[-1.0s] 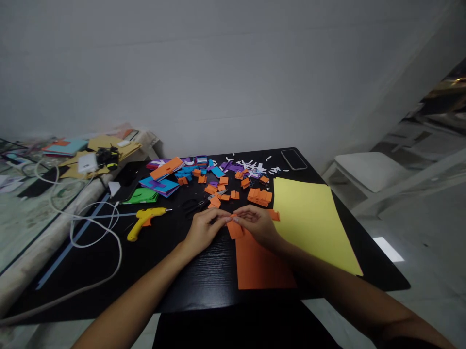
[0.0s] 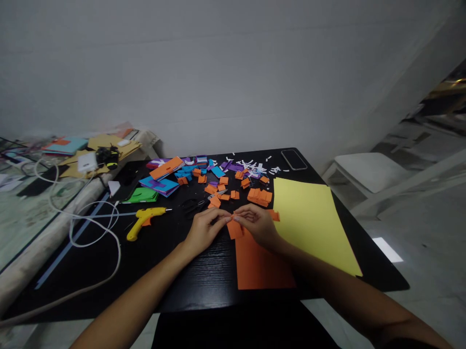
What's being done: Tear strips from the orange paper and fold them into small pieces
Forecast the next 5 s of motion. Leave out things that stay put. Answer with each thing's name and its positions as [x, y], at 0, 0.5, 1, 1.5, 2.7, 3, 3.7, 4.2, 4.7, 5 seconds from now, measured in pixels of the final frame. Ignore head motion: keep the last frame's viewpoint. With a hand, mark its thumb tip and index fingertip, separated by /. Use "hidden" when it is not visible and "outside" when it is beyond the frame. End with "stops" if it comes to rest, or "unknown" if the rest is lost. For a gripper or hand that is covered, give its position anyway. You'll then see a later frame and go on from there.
creased orange paper strip: [234, 226] [234, 226] [234, 228] [232, 228] [231, 219] [235, 218] [232, 215] [232, 216] [233, 211] [234, 211]
right hand: [233, 218]/[236, 214] [233, 218]/[237, 214] [231, 221]/[233, 216] [237, 221]/[231, 213] [232, 220]/[236, 218] [234, 216]/[233, 213] [237, 213]/[247, 212] [235, 217]/[234, 215] stops

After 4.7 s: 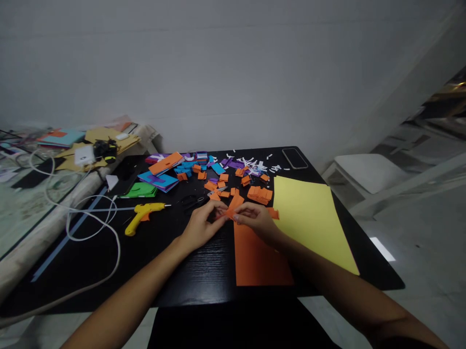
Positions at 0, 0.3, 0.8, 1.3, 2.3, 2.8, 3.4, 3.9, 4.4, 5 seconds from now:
creased orange paper strip: [233, 208] [234, 208] [234, 212] [233, 211] [233, 218] [234, 218] [234, 221] stops
left hand: [227, 218]/[226, 209] [226, 214]/[225, 210] [229, 221]/[222, 228] [227, 216]/[229, 215] stops

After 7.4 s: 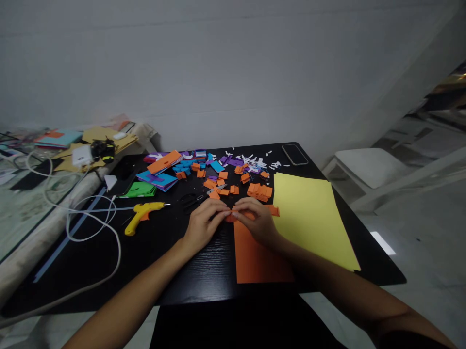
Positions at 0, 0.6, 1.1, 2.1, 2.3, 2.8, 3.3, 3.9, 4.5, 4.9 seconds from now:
left hand: [227, 213]/[231, 212] [232, 216]/[230, 210] [231, 215]/[231, 210] [234, 218]/[234, 206] [236, 227]/[237, 209] [235, 230]/[233, 214] [235, 229]/[232, 215] [229, 217]/[226, 223] stops
right hand: [233, 213]/[233, 212] [234, 212]/[235, 209] [231, 215]/[233, 210] [234, 211]/[239, 205] [234, 212]/[240, 205] [231, 216]/[235, 211] [231, 217]/[235, 212] [229, 222]/[232, 213] [229, 226]/[234, 210] [228, 227]/[234, 211]

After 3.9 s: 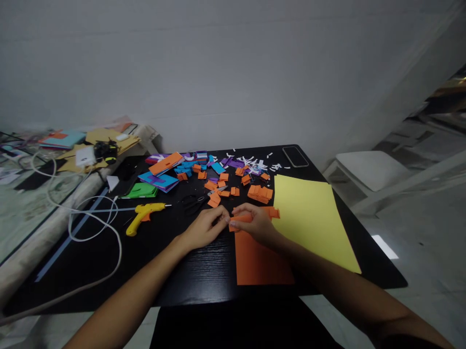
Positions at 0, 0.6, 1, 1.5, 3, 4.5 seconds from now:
creased orange paper strip: [239, 220] [239, 218] [238, 218] [232, 215] [233, 215] [236, 208]
left hand: [230, 218]/[227, 225] [231, 219]/[229, 224] [230, 221]/[227, 226] [233, 223]/[225, 229] [233, 223]/[226, 228] [229, 218]/[230, 211]

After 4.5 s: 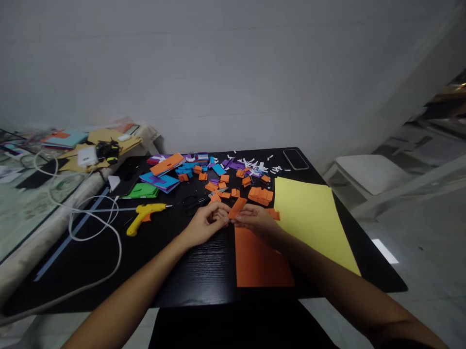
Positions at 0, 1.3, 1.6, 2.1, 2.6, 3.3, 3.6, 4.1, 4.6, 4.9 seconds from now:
left hand: [229, 219]/[231, 212] [232, 220]/[230, 224] [231, 219]/[228, 224] [229, 218]/[227, 222] [231, 220]/[228, 224] [229, 218]/[226, 222] [231, 221]/[228, 225] [232, 221]/[229, 226] [231, 225]/[227, 229] [226, 224]/[225, 225]
right hand: [235, 217]/[233, 212] [229, 224]/[230, 220] [229, 224]/[231, 222] [230, 224]/[236, 222] [230, 224]/[231, 220] [230, 223]/[232, 222] [229, 225]/[231, 223] stops

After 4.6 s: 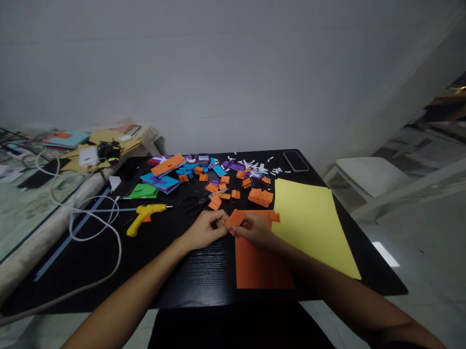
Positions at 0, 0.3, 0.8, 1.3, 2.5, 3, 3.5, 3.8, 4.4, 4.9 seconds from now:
creased orange paper strip: [235, 219] [235, 219] [235, 222] [233, 221] [231, 216] [231, 215] [231, 211] [232, 210] [233, 214] [232, 210]
left hand: [231, 226]/[228, 230] [226, 225]/[225, 226] [229, 232]/[226, 232] [224, 229]/[224, 229] [226, 223]/[222, 226] [229, 221]/[223, 226] [228, 218]/[223, 220] [228, 217]/[225, 211] stops
right hand: [228, 228]/[232, 227] [229, 229]/[230, 227] [227, 233]/[231, 231] [228, 230]/[229, 227] [229, 225]/[235, 225] [231, 223]/[237, 224] [233, 221]/[242, 214] [234, 219]/[240, 211] [235, 220]/[238, 218] [234, 219]/[237, 214]

